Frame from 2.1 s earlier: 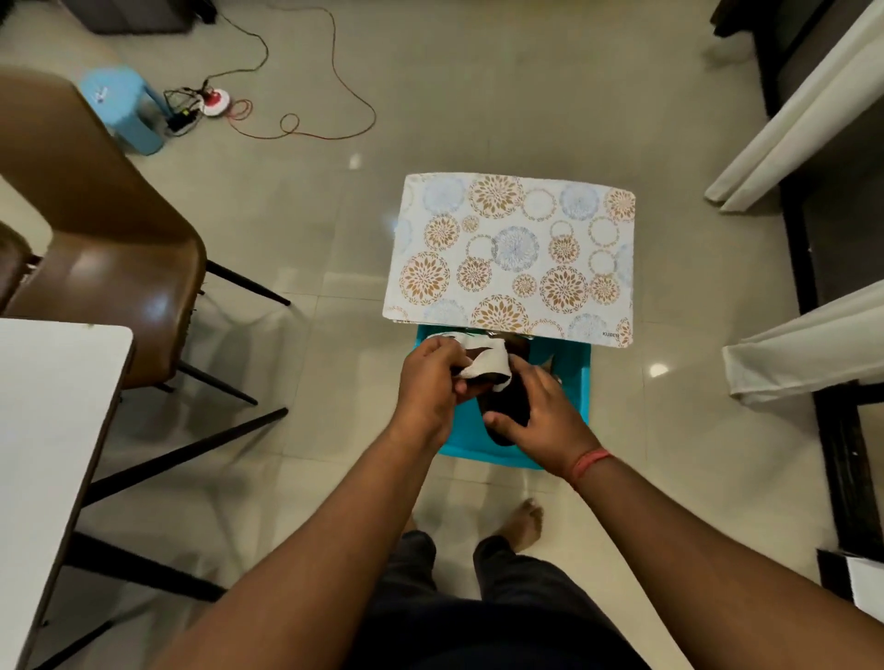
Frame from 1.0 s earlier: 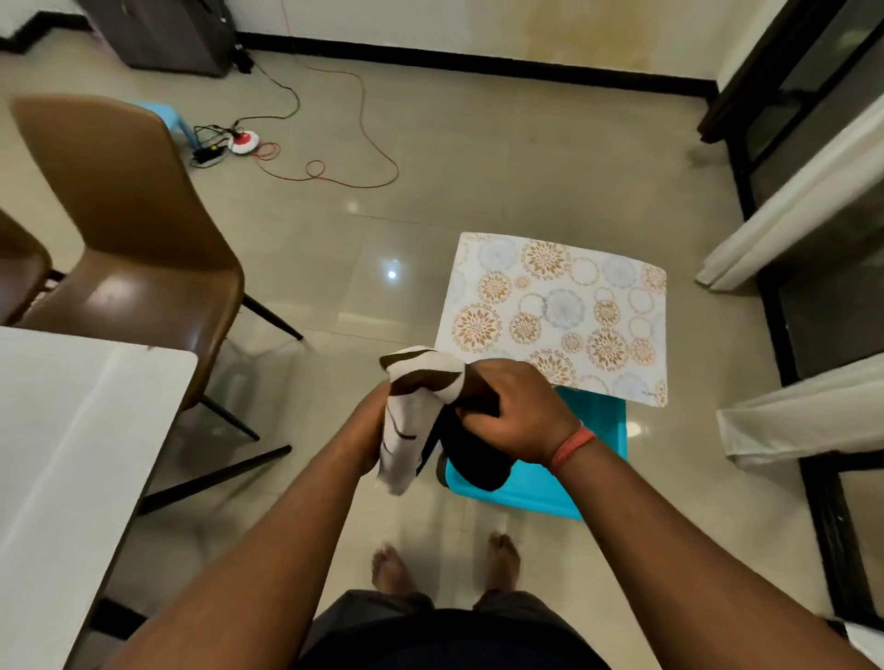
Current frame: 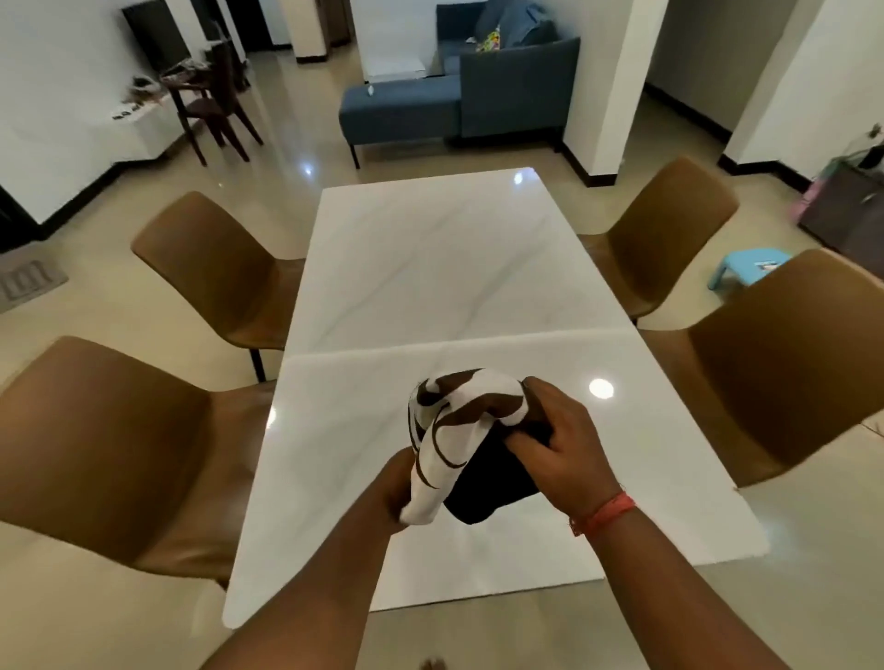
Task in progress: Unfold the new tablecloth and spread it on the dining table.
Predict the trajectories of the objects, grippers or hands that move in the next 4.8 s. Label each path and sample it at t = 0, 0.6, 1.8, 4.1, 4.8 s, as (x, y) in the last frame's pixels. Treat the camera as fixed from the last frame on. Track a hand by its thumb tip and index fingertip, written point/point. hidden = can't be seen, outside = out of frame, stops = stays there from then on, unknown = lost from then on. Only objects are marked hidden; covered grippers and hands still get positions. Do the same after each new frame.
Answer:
brown and white leaf-print tablecloth: (467, 442) (479, 366) (414, 365) (421, 345) (446, 318)
left hand: (359, 486)/(367, 478) (438, 331)/(443, 307) (383, 336)/(372, 337) (329, 291)/(354, 292) (359, 246)/(361, 272)
right hand: (508, 421)/(495, 405) (513, 391)/(503, 350) (414, 290)/(423, 274) (475, 208)/(479, 193) (478, 223)/(485, 238)

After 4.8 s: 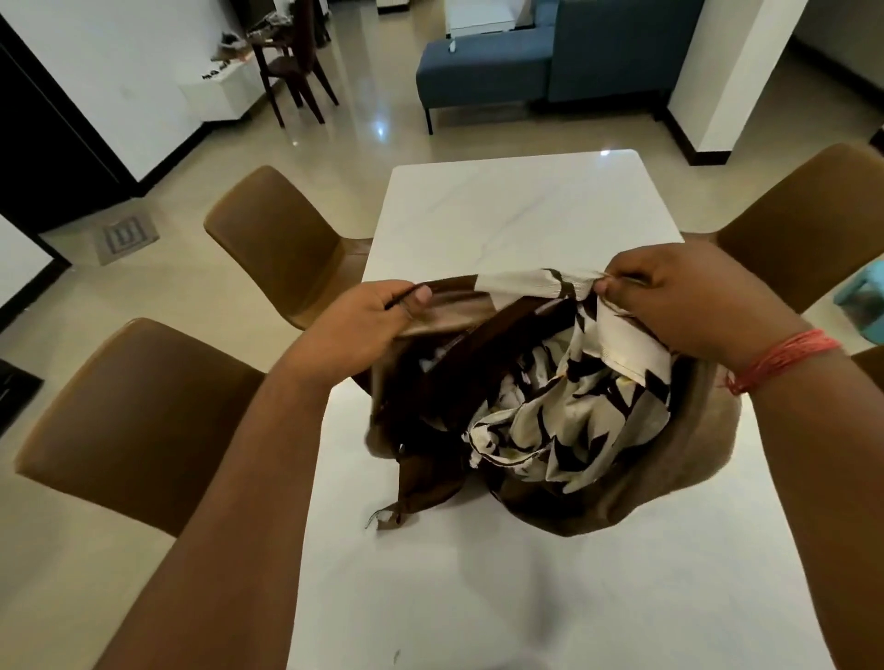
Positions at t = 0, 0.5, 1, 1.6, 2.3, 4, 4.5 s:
brown and white leaf-print tablecloth: (539, 401) (528, 427) (519, 450) (473, 455) (538, 190) (514, 493) (492, 450)

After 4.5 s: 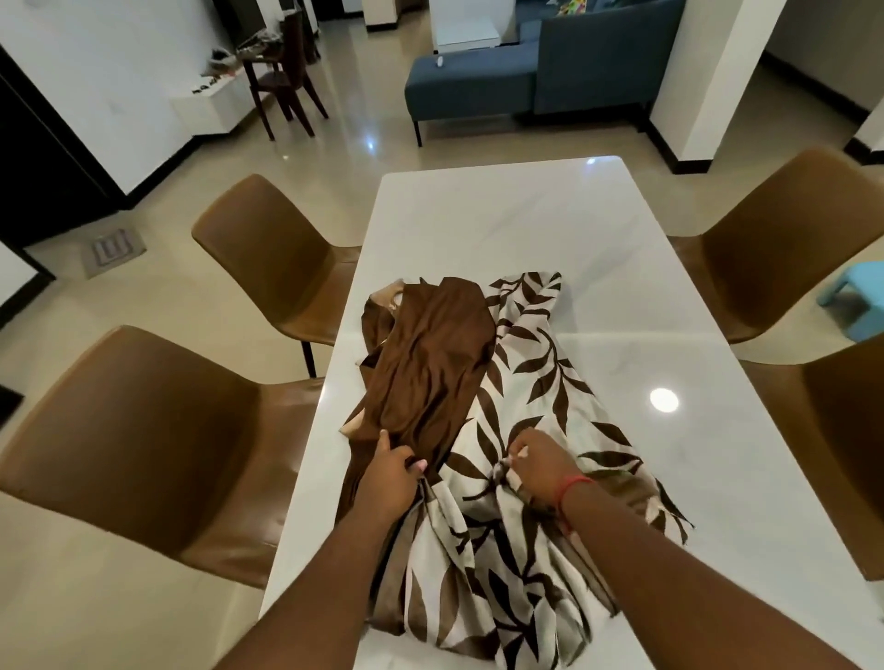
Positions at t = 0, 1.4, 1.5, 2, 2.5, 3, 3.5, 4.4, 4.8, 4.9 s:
brown and white leaf-print tablecloth: (483, 449) (499, 434) (531, 422) (495, 191) (487, 320) (513, 381) (524, 422) (527, 434) (520, 425) (521, 423)
left hand: (420, 460)/(415, 462) (497, 440)/(478, 465) unknown
right hand: (521, 459)/(518, 456) (517, 456)/(513, 460) (526, 312)/(521, 318) (731, 176)/(735, 159) (706, 388)/(671, 357) (775, 528)/(752, 507) (839, 659)/(824, 623) outside/(688, 592) (616, 628)/(621, 554) (606, 644)/(610, 559)

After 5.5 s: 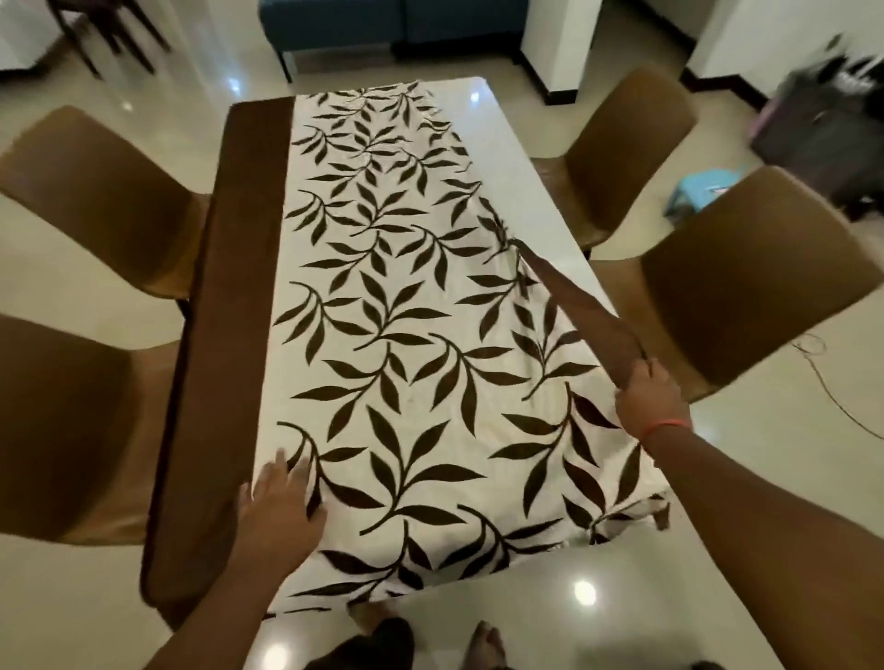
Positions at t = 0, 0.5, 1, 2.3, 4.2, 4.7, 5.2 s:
brown and white leaf-print tablecloth: (380, 345) (391, 344) (385, 342) (407, 330) stops
left hand: (317, 504)/(295, 459) (370, 512)/(352, 449) (343, 519)/(317, 455) (346, 518)/(323, 455) (348, 536)/(300, 497) (305, 535)/(273, 500) (195, 511)/(184, 469)
right hand: (614, 395)/(632, 368) (659, 456)/(648, 425) (675, 458)/(667, 446) (752, 451)/(752, 445) unknown

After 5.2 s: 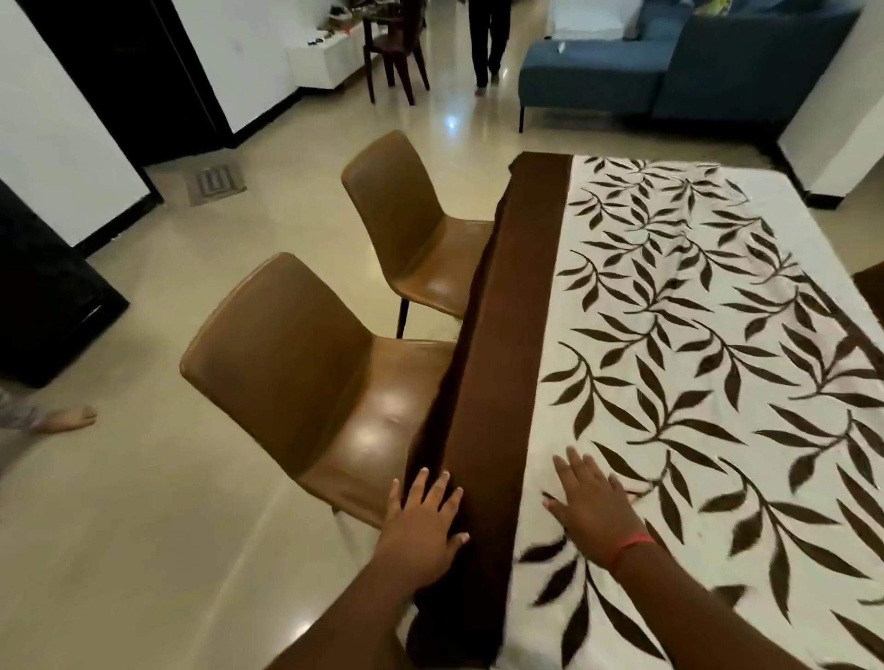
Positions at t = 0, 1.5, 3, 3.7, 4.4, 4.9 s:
brown and white leaf-print tablecloth: (649, 387) (649, 387) (649, 387) (649, 387) (649, 387) (625, 279)
left hand: (467, 531)/(458, 482) (93, 250)/(91, 228) (374, 81)/(380, 74) (502, 67)/(518, 67) (655, 110)/(677, 119) (721, 164)/(721, 171)
right hand: (553, 496)/(565, 452) (130, 249)/(161, 227) (379, 79)/(404, 85) (506, 73)/(530, 85) (637, 131)/(655, 147) (694, 156)/(702, 171)

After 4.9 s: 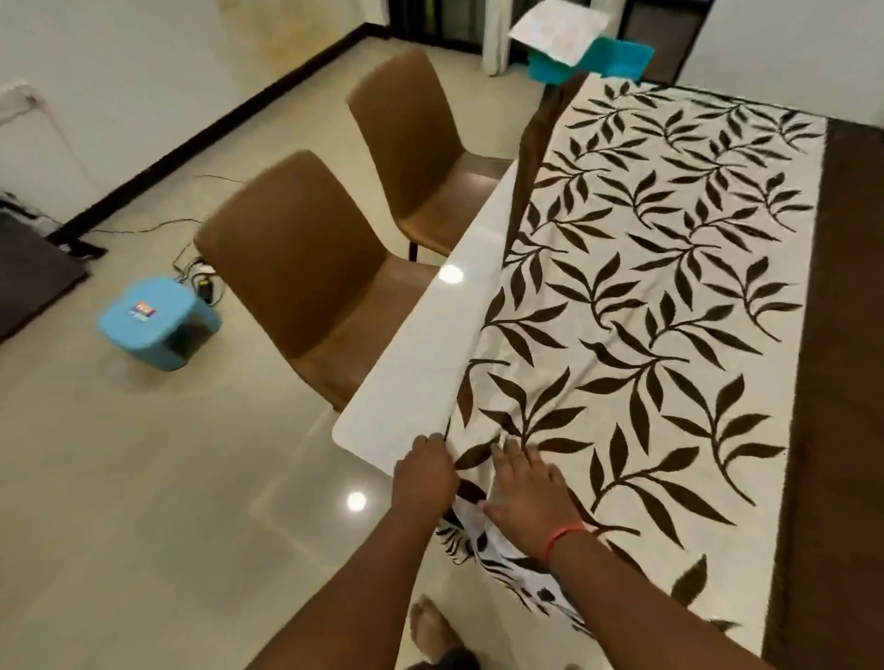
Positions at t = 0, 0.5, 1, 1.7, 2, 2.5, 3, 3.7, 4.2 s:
brown and white leaf-print tablecloth: (663, 325) (665, 337) (658, 354) (603, 334) (590, 323) (592, 342) (606, 345) stops
left hand: (443, 457)/(441, 453) (481, 451)/(492, 460) (415, 425)/(427, 431) (282, 379)/(283, 385) (285, 378)/(286, 384) (396, 417)/(398, 378) (494, 450)/(459, 404) (536, 489)/(493, 437) (523, 480)/(485, 428)
right hand: (483, 498)/(498, 440) (487, 473)/(475, 454) (555, 494)/(554, 502) (508, 487)/(511, 467) (500, 497)/(514, 470) (551, 509)/(572, 502) (787, 610)/(831, 578) (836, 631)/(877, 592) (782, 621)/(826, 584)

